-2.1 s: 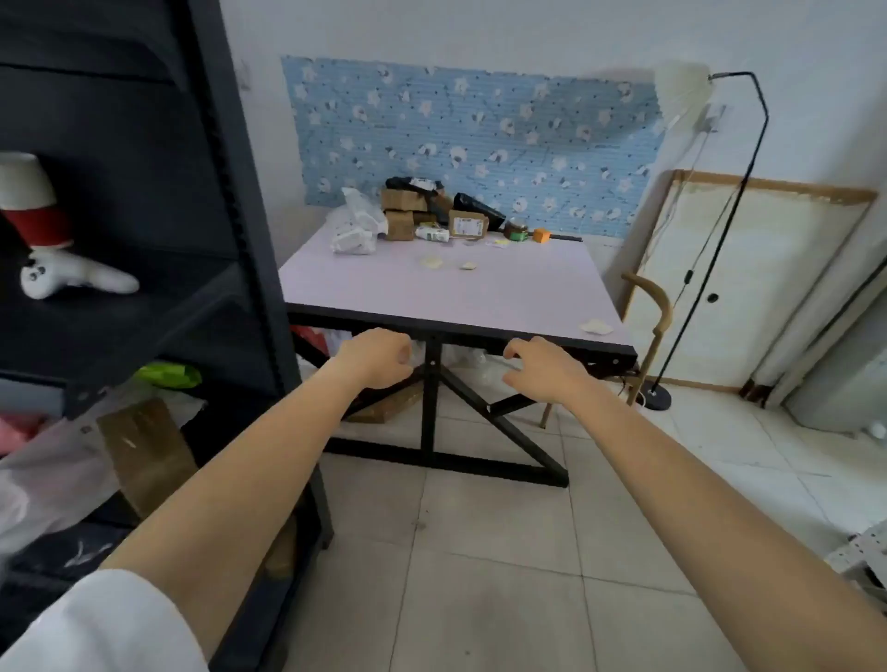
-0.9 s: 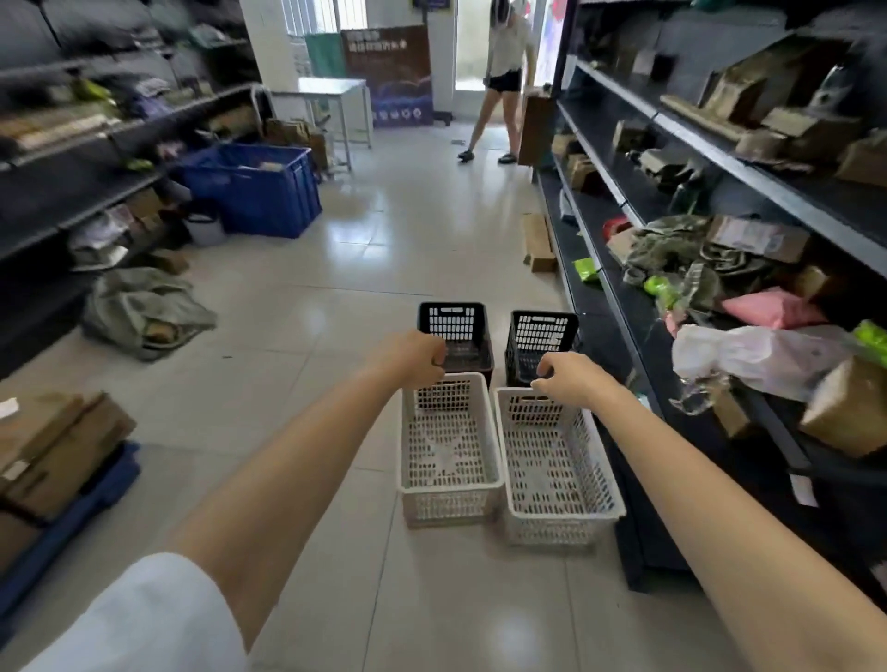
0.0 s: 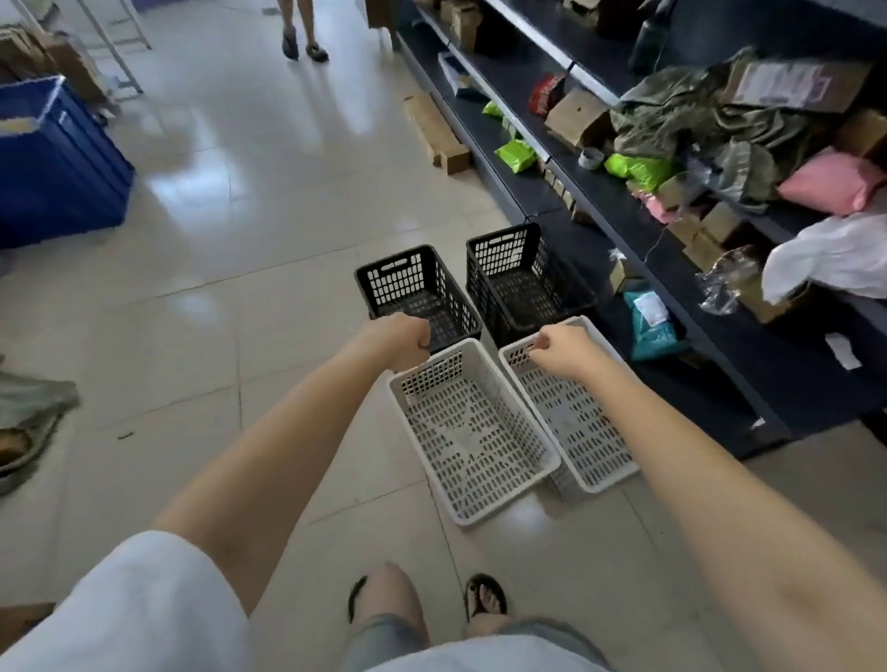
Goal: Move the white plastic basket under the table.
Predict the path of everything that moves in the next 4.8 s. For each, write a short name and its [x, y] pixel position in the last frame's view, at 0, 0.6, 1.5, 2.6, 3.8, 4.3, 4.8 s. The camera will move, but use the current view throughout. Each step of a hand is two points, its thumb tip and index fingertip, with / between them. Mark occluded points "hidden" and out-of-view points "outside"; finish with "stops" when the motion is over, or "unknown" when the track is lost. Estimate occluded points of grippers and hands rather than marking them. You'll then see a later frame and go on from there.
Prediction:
white plastic basket: [471, 432] [471, 432] [462, 422] [565, 511] outside outside outside
left hand: [420, 352]/[417, 353] [421, 327]/[431, 322] [426, 366]/[445, 352] [527, 364]/[536, 348] outside outside outside
right hand: [530, 349]/[534, 353] [506, 398]/[511, 404] [505, 491]/[518, 481] outside outside outside outside

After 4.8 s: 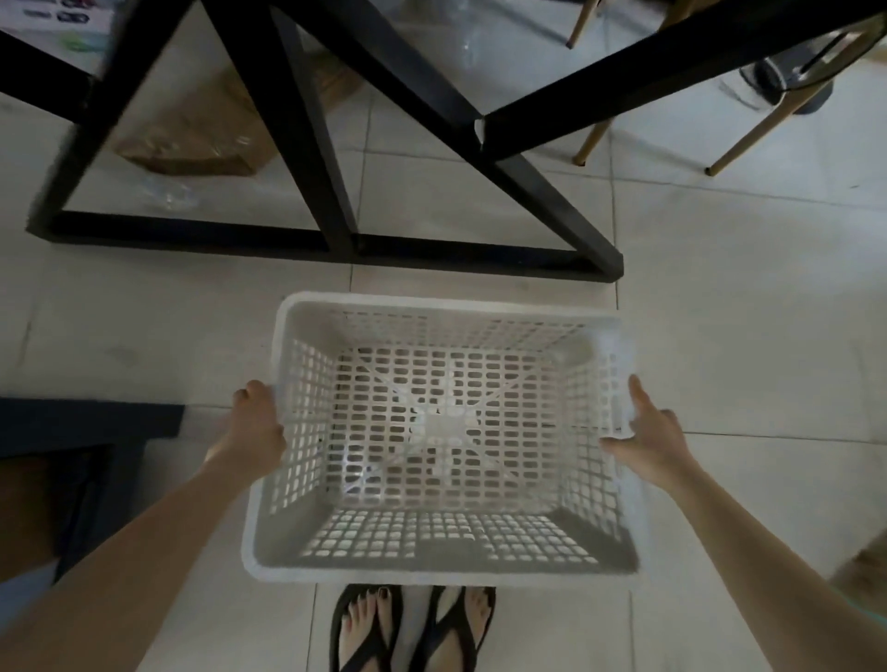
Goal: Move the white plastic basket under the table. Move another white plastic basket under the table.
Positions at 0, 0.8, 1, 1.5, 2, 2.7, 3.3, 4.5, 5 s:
white plastic basket: [443, 434] [444, 411] [419, 424] stops
left hand: [269, 430]/[259, 405] [270, 409]/[266, 384] [251, 423]/[251, 404] unknown
right hand: [598, 439]/[633, 373] [572, 433]/[596, 380] [532, 444]/[545, 386] outside unknown

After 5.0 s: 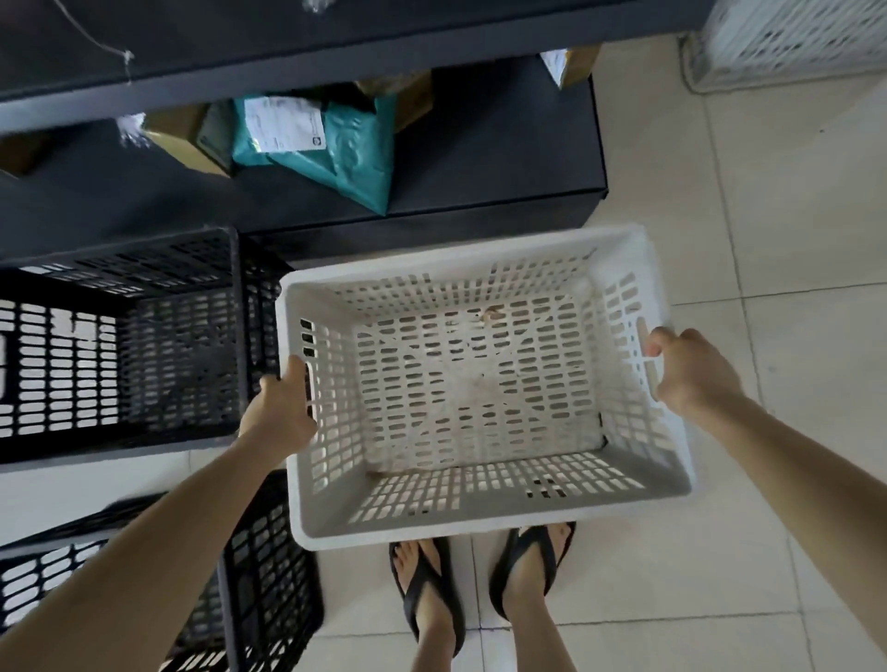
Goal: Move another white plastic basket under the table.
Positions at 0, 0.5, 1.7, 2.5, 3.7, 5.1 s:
white plastic basket: [482, 384] [779, 449] outside outside outside outside
left hand: [290, 415]/[299, 372] [475, 369]/[491, 302] outside outside outside outside
right hand: [673, 385]/[651, 352] outside outside outside outside outside

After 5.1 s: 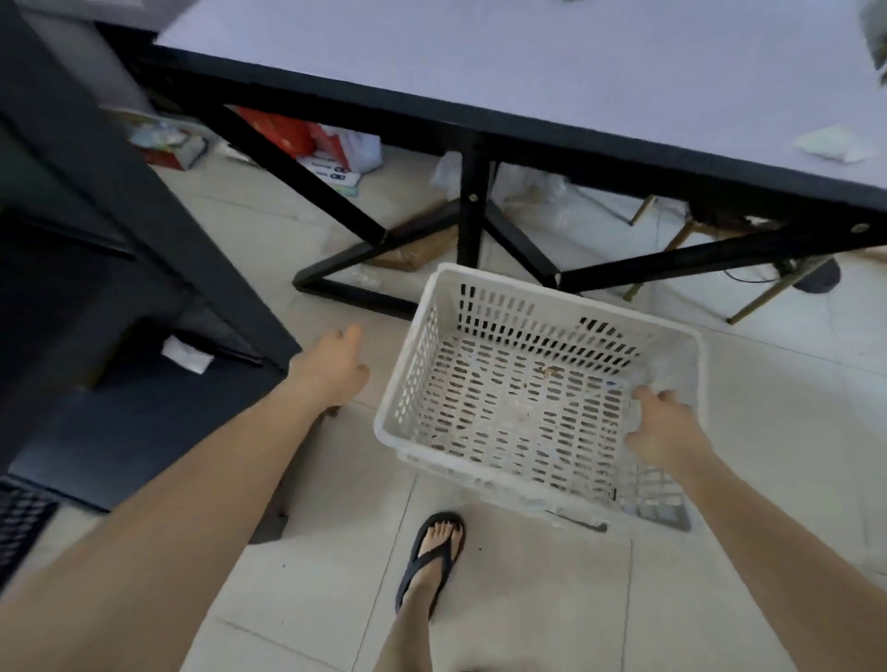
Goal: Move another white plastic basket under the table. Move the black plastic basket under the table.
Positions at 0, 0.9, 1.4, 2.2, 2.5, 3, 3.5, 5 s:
right hand: [638, 436]/[636, 394] outside unknown

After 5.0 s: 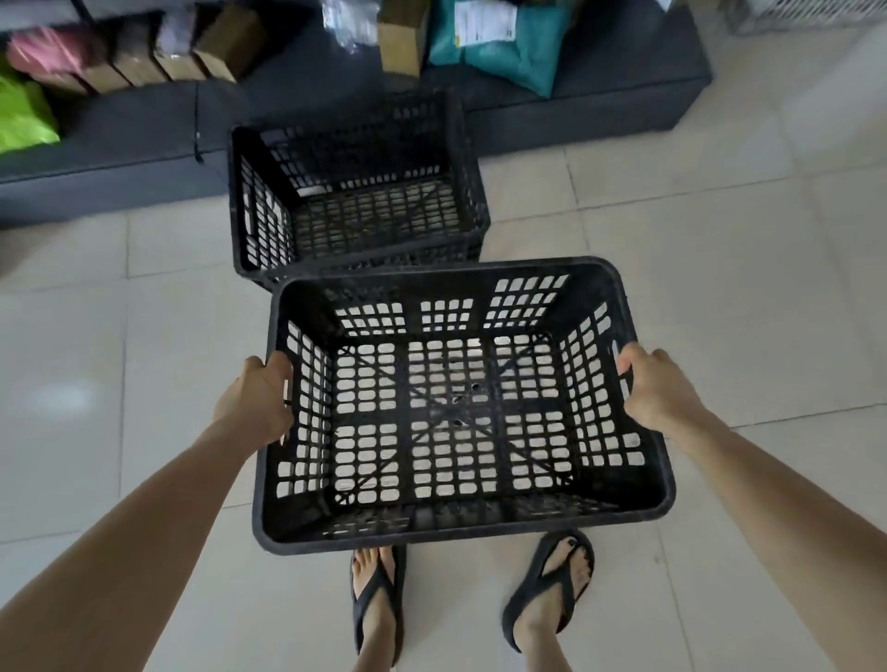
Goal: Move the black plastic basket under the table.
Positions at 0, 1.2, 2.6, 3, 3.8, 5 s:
black plastic basket: [457, 406] outside outside outside outside outside
left hand: [271, 410]/[283, 372] outside outside outside outside outside
right hand: [646, 398]/[623, 368] outside outside outside outside outside

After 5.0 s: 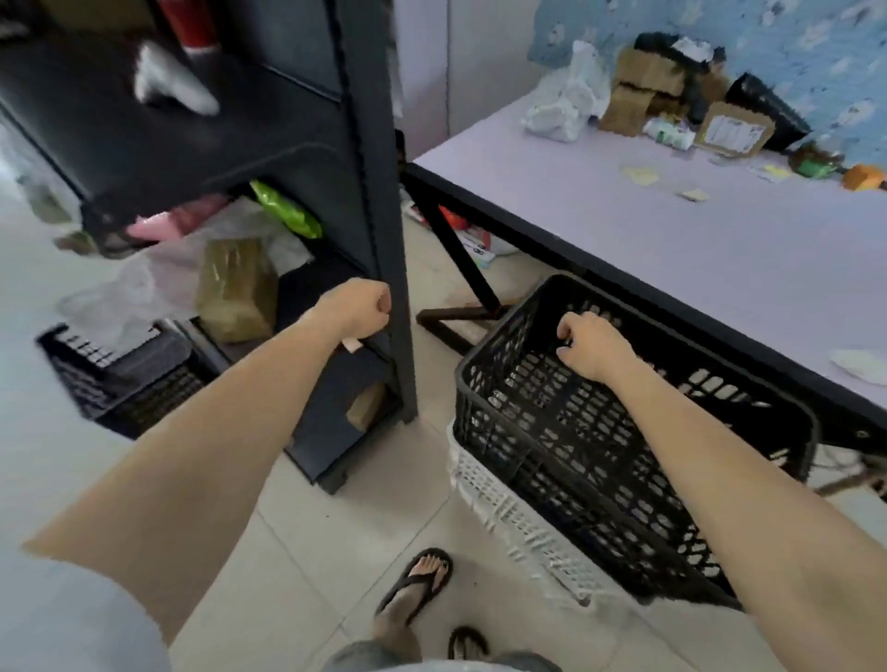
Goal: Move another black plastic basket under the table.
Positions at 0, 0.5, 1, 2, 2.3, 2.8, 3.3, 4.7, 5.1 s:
black plastic basket: [125, 374] [125, 374] [125, 374] [125, 374] [125, 374] [125, 374] [125, 374] [73, 375] outside
left hand: [382, 314]/[384, 311] outside outside outside outside outside [58, 299]/[79, 294] [44, 295]/[65, 292] outside/[11, 292]
right hand: [558, 347]/[561, 333] [217, 395]/[217, 387] outside outside outside outside/[14, 305] [88, 357]/[108, 356] [36, 419]/[62, 413] outside

